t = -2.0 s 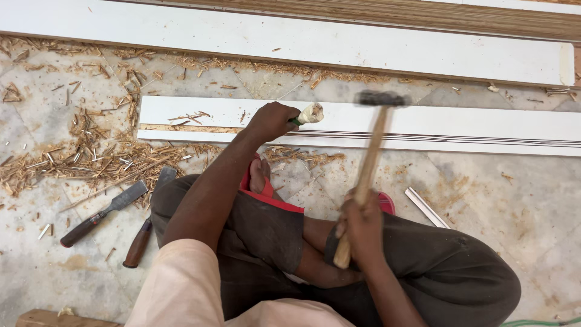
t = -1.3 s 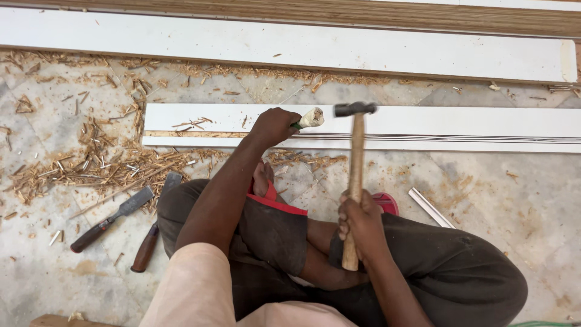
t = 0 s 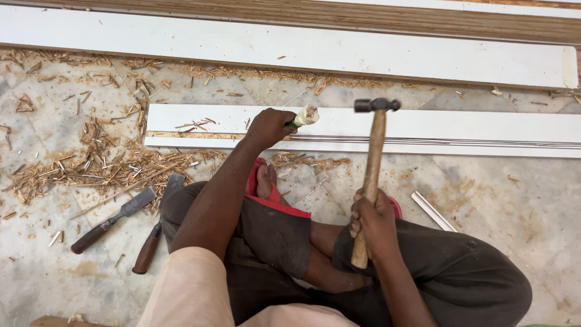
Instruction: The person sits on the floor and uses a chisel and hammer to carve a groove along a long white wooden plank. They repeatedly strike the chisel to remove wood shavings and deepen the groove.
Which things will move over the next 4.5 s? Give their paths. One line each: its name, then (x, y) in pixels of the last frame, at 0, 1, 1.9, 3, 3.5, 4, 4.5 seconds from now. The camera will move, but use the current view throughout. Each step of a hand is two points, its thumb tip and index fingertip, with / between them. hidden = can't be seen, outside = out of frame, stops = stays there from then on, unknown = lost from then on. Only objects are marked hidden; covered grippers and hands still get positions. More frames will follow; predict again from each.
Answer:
ball-peen hammer with wooden handle: (372, 173) (338, 183) (338, 185) (352, 170) (333, 182) (327, 190) (358, 186)
green-handled chisel with white taped end: (290, 124) (289, 126) (282, 129) (283, 124) (285, 127) (269, 134) (241, 113)
left hand: (295, 130)/(294, 124) (293, 130)/(293, 122) (282, 133)/(282, 127) (286, 129)/(287, 121) (286, 133)/(289, 123) (267, 137)/(270, 135) (255, 111)/(251, 102)
right hand: (355, 197)/(358, 198) (326, 206)/(329, 207) (331, 207)/(331, 207) (333, 198)/(336, 194) (319, 207)/(322, 201) (320, 209)/(321, 208) (349, 194)/(349, 195)

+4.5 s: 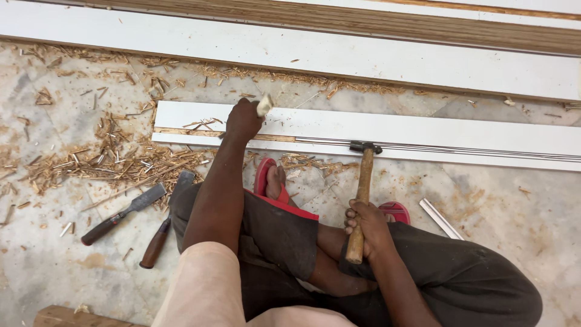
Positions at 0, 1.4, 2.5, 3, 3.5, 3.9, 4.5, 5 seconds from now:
ball-peen hammer with wooden handle: (362, 194) (361, 197) (360, 195) (361, 196) (360, 198) (359, 198) (363, 198) (382, 170)
green-handled chisel with white taped end: (249, 118) (298, 113) (316, 128) (323, 129) (323, 129) (323, 129) (327, 129) (329, 127)
left hand: (263, 117)/(260, 108) (310, 111)/(305, 103) (324, 135)/(330, 116) (328, 136)/(332, 107) (329, 135)/(331, 107) (329, 136)/(330, 107) (330, 138)/(332, 134) (332, 136)/(333, 133)
right hand: (353, 202)/(352, 203) (348, 206)/(350, 205) (348, 206)/(350, 203) (349, 206)/(351, 204) (348, 206)/(349, 204) (347, 207)/(349, 205) (353, 208)/(352, 208) (358, 208)/(372, 194)

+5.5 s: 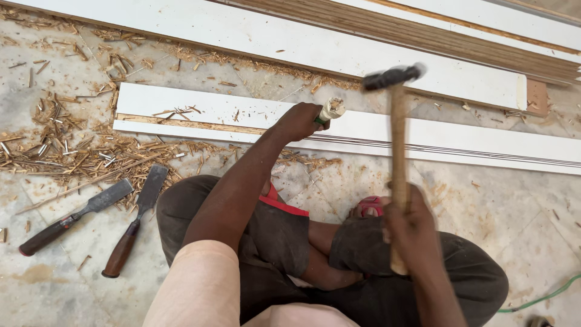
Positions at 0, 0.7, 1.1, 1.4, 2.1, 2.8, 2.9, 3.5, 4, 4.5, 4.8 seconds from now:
ball-peen hammer with wooden handle: (399, 163) (382, 167) (414, 154) (491, 196) (367, 180) (444, 169) (395, 176) (472, 178) (365, 185) (396, 179) (395, 174)
green-handled chisel with white taped end: (320, 120) (317, 120) (316, 119) (315, 121) (314, 125) (317, 131) (317, 131) (311, 130) (292, 129) (305, 120) (306, 121)
left hand: (322, 128)/(323, 126) (317, 129)/(319, 127) (317, 129)/(318, 126) (316, 129)/(316, 127) (313, 130)/(314, 126) (311, 133)/(314, 131) (311, 134)/(314, 131) (306, 135)/(309, 130) (288, 131)/(290, 127) (308, 129)/(306, 122) (309, 129)/(308, 123)
right hand: (384, 201)/(386, 190) (365, 200)/(369, 190) (396, 205)/(401, 191) (419, 197)/(424, 191) (355, 207)/(358, 205) (402, 201)/(401, 197) (375, 196)/(373, 198) (433, 197)/(435, 192) (355, 204)/(353, 202) (378, 196)/(376, 192) (375, 195)/(374, 190)

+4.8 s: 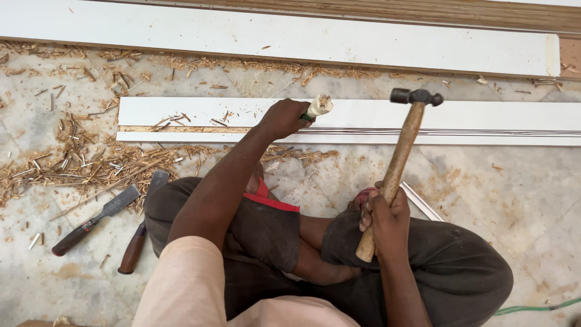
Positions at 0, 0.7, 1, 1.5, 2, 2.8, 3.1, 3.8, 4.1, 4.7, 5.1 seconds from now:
ball-peen hammer with wooden handle: (398, 165) (390, 168) (353, 179) (358, 177) (372, 170) (356, 177) (346, 180) (387, 164) (348, 179) (351, 181) (364, 169)
green-handled chisel with white taped end: (307, 115) (312, 118) (310, 118) (309, 120) (307, 119) (299, 120) (297, 121) (296, 120) (274, 118) (278, 113) (296, 118)
left hand: (311, 124)/(309, 117) (311, 124)/(313, 118) (311, 124)/(312, 118) (308, 124)/(310, 119) (304, 126)/(306, 121) (300, 126)/(303, 119) (297, 127)/(298, 120) (294, 129)/(294, 120) (276, 128)/(274, 121) (286, 119)/(285, 113) (297, 125)/(296, 118)
right hand: (374, 191)/(376, 185) (369, 197)/(371, 191) (338, 204)/(341, 202) (343, 198)/(346, 194) (355, 195)/(357, 190) (341, 200)/(345, 199) (331, 202)/(334, 199) (361, 191)/(365, 186) (335, 199)/(337, 199) (340, 198)/(343, 198) (350, 191)/(350, 188)

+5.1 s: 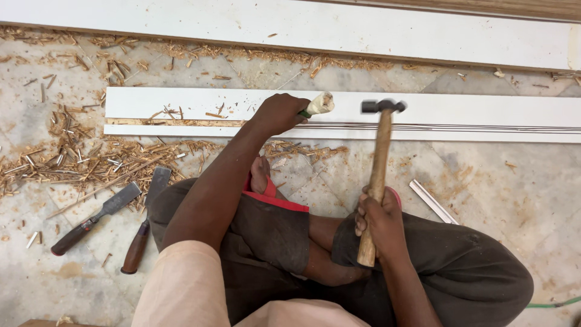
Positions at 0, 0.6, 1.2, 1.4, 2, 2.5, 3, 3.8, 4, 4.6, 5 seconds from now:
ball-peen hammer with wooden handle: (379, 173) (393, 170) (392, 180) (375, 178) (371, 179) (374, 171) (361, 161) (404, 157) (369, 170) (405, 156) (376, 165)
right hand: (364, 197)/(363, 192) (367, 199)/(371, 194) (374, 199)/(376, 195) (362, 198)/(363, 195) (358, 202)/(360, 196) (360, 209)/(361, 194) (354, 209)/(363, 199) (382, 193)/(386, 186) (356, 200)/(358, 192) (377, 189)/(379, 180) (361, 191)/(363, 185)

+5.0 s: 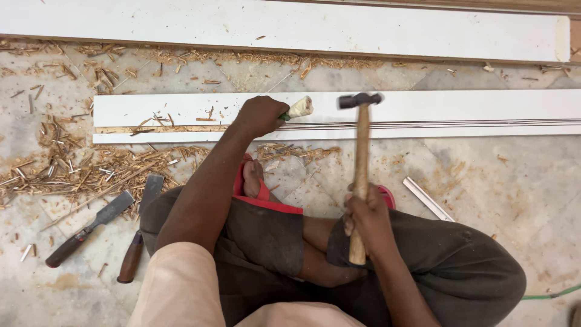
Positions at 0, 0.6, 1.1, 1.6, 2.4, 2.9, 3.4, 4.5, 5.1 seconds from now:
ball-peen hammer with wooden handle: (361, 171) (353, 181) (347, 184) (343, 192) (338, 190) (340, 190) (353, 177) (356, 176) (379, 161)
green-handled chisel with white taped end: (283, 116) (241, 74) (190, 96) (194, 104) (286, 112) (296, 122) stops
left hand: (283, 127)/(282, 121) (252, 76)/(250, 69) (206, 93)/(201, 87) (209, 104)/(205, 101) (295, 118)/(292, 107) (302, 128)/(301, 114) (305, 129)/(306, 120) (307, 131)/(303, 124) (304, 131)/(300, 124)
right hand: (347, 197)/(350, 191) (344, 197)/(343, 198) (341, 202)/(339, 198) (336, 205)/(333, 201) (331, 195)/(329, 192) (332, 195)/(330, 191) (341, 198)/(345, 191) (342, 193)/(346, 184) (364, 182)/(367, 172)

